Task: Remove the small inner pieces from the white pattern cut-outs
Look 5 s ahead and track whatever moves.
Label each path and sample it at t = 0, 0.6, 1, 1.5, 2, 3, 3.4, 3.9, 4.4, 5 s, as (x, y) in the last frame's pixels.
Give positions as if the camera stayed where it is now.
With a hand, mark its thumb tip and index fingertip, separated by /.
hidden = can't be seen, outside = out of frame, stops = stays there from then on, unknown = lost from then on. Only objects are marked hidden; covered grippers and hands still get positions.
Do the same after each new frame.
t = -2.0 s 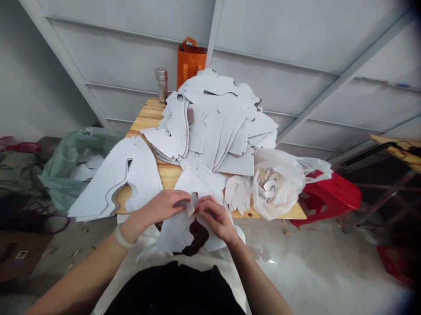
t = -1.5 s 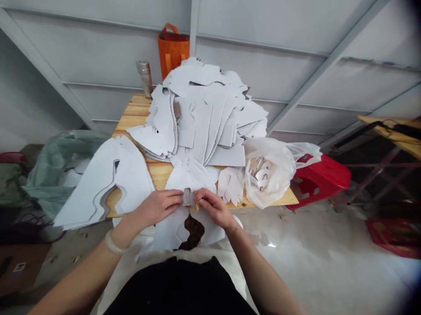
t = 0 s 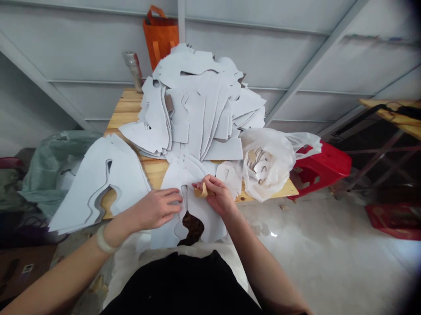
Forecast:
tan backing paper strip: (203, 190) (194, 187) (188, 186) (192, 195) (187, 189) (191, 194) (183, 202) (189, 208) (182, 220) hidden
left hand: (176, 210)/(180, 213) (183, 190)/(191, 189) (182, 188)/(190, 188) (184, 197)/(190, 194) (183, 196)/(187, 197) (183, 196)/(188, 198) (183, 196)/(190, 197) (178, 195)/(191, 195) (182, 194)/(191, 194) (189, 206)/(191, 195)
right hand: (205, 180)/(206, 186) (187, 208)/(183, 215) (198, 206)/(189, 191) (190, 206)/(189, 202) (194, 201)/(186, 200) (189, 204)/(182, 203) (185, 210)/(180, 204) (187, 211)/(181, 209) (191, 214)/(181, 213) (199, 210)/(191, 206)

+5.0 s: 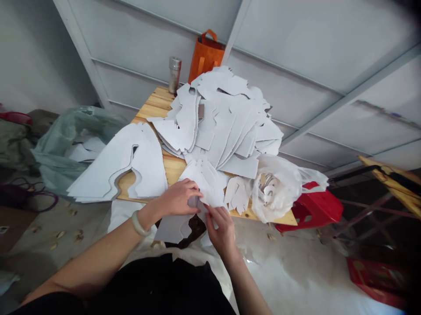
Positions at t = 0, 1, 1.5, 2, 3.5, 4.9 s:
left hand: (199, 207)/(203, 198) (193, 195)/(203, 198) (192, 195)/(203, 196) (203, 201)/(202, 197) (203, 203)/(202, 197) (200, 214)/(202, 197)
right hand: (210, 214)/(203, 208) (208, 207)/(202, 205) (209, 214)/(204, 212) (207, 218)/(199, 214) (209, 224)/(197, 221) (204, 254)/(201, 261)

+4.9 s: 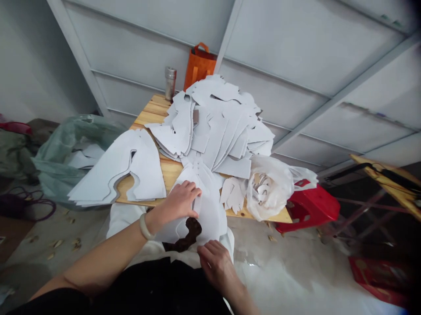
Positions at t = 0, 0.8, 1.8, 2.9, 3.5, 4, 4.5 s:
large white pattern cut-out: (199, 197) (195, 194) (154, 170) (125, 151) hidden hidden (125, 160)
large white pattern cut-out: hidden hidden (214, 194) (211, 189) (211, 197) (194, 192) (200, 193)
left hand: (197, 215)/(199, 198) (184, 195)/(188, 186) (138, 148)/(138, 141) (115, 129)/(112, 124) unknown
right hand: (201, 252)/(198, 260) (209, 228)/(207, 232) (220, 213)/(219, 213) (221, 201)/(214, 190) (223, 203)/(217, 194) (209, 191)/(202, 179) (210, 194)/(206, 183)

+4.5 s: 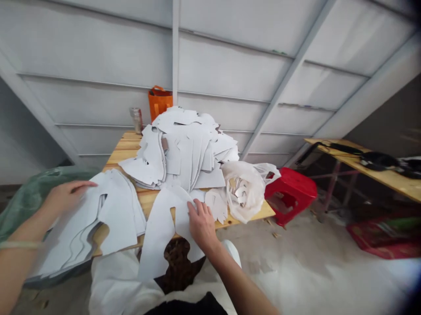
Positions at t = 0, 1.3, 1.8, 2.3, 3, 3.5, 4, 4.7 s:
small U-shaped adhesive piece: (217, 203) (214, 208) (209, 192) (170, 229) (175, 229) (175, 230) (172, 247) (168, 239)
tan backing paper strip: hidden hidden hidden hidden hidden hidden (179, 251) (177, 235)
left hand: (88, 186)/(91, 186) (175, 237)/(182, 223) (177, 226)/(181, 222) (175, 242)/(178, 235) (172, 244)/(178, 240) (175, 244)/(176, 242) (169, 243)/(169, 247) (160, 236)/(160, 239)
right hand: (194, 213)/(187, 203) (215, 198)/(211, 199) (220, 189)/(220, 189) (180, 234)/(180, 240) (176, 238)/(177, 245) (178, 244)/(177, 251) (183, 244)/(185, 246) (179, 251)/(184, 237)

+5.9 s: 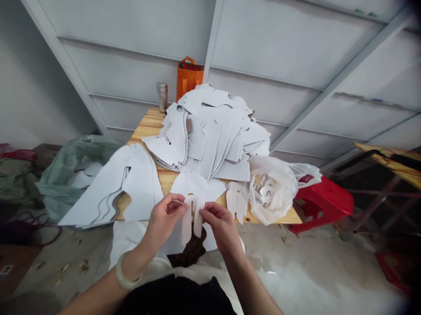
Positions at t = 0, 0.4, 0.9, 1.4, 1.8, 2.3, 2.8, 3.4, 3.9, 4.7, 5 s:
small U-shaped adhesive piece: (193, 212) (194, 203) (192, 200) (192, 200) (191, 201) (193, 202) (189, 200) (192, 200) (193, 203) (194, 206) (194, 206)
tan backing paper strip: hidden hidden hidden hidden hidden hidden hidden hidden (191, 228) (198, 221) (199, 225)
left hand: (187, 204)/(183, 202) (187, 199)/(182, 194) (185, 194)/(185, 192) (186, 195)/(187, 194) (186, 195)/(187, 194) (191, 192)/(198, 196) (189, 193)/(196, 195) (187, 193)/(197, 195) (193, 195)/(196, 196) (196, 209)/(195, 195) (197, 210)/(195, 196)
right hand: (200, 210)/(202, 211) (201, 201)/(206, 194) (199, 197)/(197, 197) (199, 198)/(195, 199) (198, 199)/(195, 200) (198, 199)/(194, 199) (195, 208)/(190, 203) (196, 221)/(194, 226) (197, 227)/(192, 232) (203, 237)/(196, 241) (208, 243)/(198, 245)

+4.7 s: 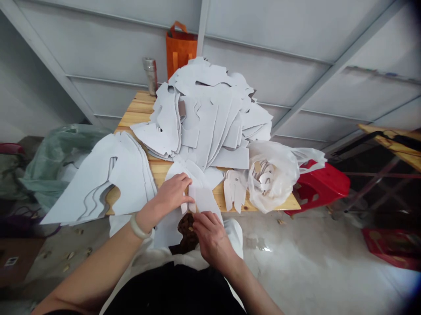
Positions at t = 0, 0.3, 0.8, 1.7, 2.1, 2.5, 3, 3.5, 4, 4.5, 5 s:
small U-shaped adhesive piece: (190, 197) (190, 197) (190, 198) (190, 197) (189, 197) (186, 195) (182, 184) (185, 188) (184, 192) stops
tan backing paper strip: (194, 213) (195, 216) (197, 219) (197, 221) (190, 241) hidden hidden hidden hidden hidden hidden
left hand: (192, 200)/(191, 186) (193, 201)/(191, 186) (193, 201)/(191, 187) (193, 202)/(191, 187) (194, 198)/(192, 187) (175, 197)/(185, 195) (177, 189)/(176, 192) (174, 192)/(179, 192) (174, 194)/(180, 193) (176, 194)/(181, 193) (176, 195)/(183, 191)
right hand: (199, 229)/(193, 232) (205, 234)/(194, 237) (205, 244)/(201, 249) (212, 245)/(196, 240) (190, 259)/(195, 262) (193, 231)/(195, 238) (183, 193)/(179, 195) (186, 203)/(181, 196) (190, 201)/(182, 203) (193, 203)/(185, 206) (189, 204)/(183, 208)

